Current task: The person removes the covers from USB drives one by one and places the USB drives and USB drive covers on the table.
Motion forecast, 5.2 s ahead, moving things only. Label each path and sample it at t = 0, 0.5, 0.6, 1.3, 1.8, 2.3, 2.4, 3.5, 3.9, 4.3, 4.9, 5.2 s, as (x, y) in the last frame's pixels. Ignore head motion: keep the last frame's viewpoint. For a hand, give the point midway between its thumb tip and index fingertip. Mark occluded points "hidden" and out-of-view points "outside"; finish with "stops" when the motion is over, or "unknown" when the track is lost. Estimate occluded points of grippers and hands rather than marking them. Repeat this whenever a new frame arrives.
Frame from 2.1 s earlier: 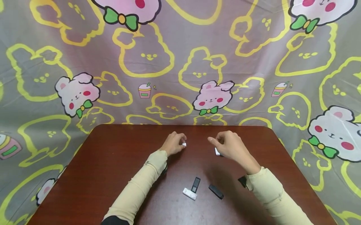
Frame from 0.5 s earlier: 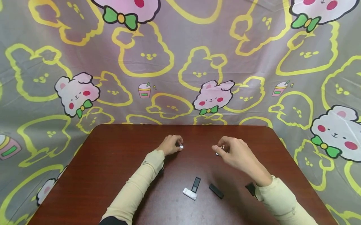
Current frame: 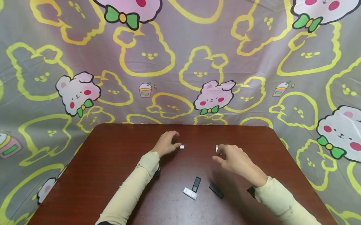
black USB drive: (218, 191) (218, 191) (218, 191) (215, 188) (215, 176) (212, 153) (211, 152) (203, 149) (203, 153) (203, 155) stops
black USB cap: (212, 186) (212, 186) (212, 186) (211, 185) (211, 172) (207, 150) (207, 149) (198, 147) (197, 150) (197, 153) hidden hidden
left hand: (180, 140) (175, 143) (174, 146) (175, 152) (177, 153) (182, 151) (183, 151) (202, 148) (201, 153) (200, 157) stops
right hand: (215, 159) (216, 178) (216, 181) (218, 192) (219, 180) (214, 156) (213, 155) (201, 152) (200, 158) (199, 161) stops

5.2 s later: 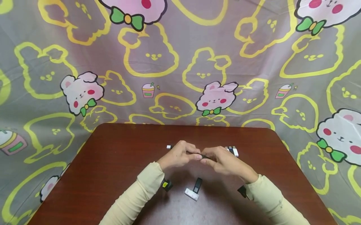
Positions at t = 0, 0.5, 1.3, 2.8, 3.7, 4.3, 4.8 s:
black USB drive: (205, 157) (206, 157) (205, 156) (207, 142) (214, 137) (216, 142) (214, 148)
left hand: (202, 159) (201, 160) (197, 154) (193, 150) stops
right hand: (200, 162) (201, 163) (201, 156) (208, 147) (216, 142) (217, 147) (215, 152)

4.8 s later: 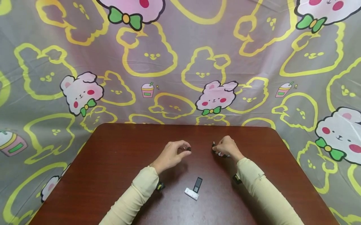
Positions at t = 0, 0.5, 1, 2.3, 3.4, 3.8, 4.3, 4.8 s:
left hand: (191, 151) (191, 151) (190, 151) (186, 150) (189, 144) (189, 143) (190, 145) (190, 147)
right hand: (215, 151) (214, 152) (216, 153) (218, 151) (219, 141) (217, 140) (211, 145) (206, 150)

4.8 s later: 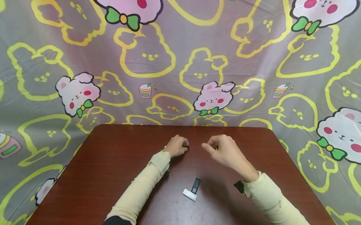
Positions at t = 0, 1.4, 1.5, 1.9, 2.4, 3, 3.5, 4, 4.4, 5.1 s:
white USB drive: (188, 194) (188, 194) (188, 194) (188, 194) (188, 194) (188, 194) (188, 194) (188, 193) (188, 195) (187, 178)
left hand: (187, 148) (185, 148) (185, 148) (182, 143) (171, 143) (169, 150) (169, 156) (171, 159) (172, 160) (174, 158)
right hand: (204, 151) (204, 156) (204, 156) (203, 156) (196, 161) (192, 176) (195, 192) (193, 198) (192, 199) (192, 185)

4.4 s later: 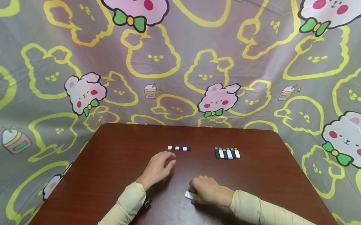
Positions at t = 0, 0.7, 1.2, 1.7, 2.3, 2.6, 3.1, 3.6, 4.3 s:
white USB drive: (190, 196) (190, 179) (192, 158) (193, 156) (193, 154) (193, 152) (195, 150) (195, 153) (202, 152)
white USB cap: hidden hidden hidden hidden hidden hidden (199, 144) (190, 149) (186, 152)
left hand: (175, 160) (178, 159) (187, 153) (191, 152) (190, 150) (189, 149) (192, 153) (194, 157) (191, 155)
right hand: (194, 200) (195, 186) (196, 163) (194, 161) (194, 160) (195, 157) (195, 150) (192, 156) (200, 156)

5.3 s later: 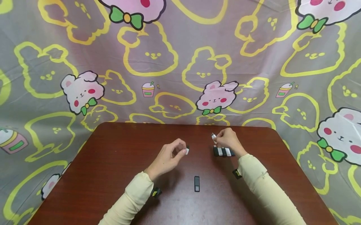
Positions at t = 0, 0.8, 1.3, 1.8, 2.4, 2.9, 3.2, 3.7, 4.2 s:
white USB drive: (214, 137) (209, 148) stops
white USB cap: (187, 151) (185, 155) (182, 151) (183, 148) (184, 146) (191, 141) (193, 142) (192, 146) (190, 146)
left hand: (186, 151) (189, 157) (185, 150) (183, 149) (185, 145) (192, 141) (195, 142) (194, 146) (192, 146)
right hand: (215, 141) (211, 151) (213, 153) (213, 150) (214, 147) (215, 143) (213, 147) (208, 155) (208, 162)

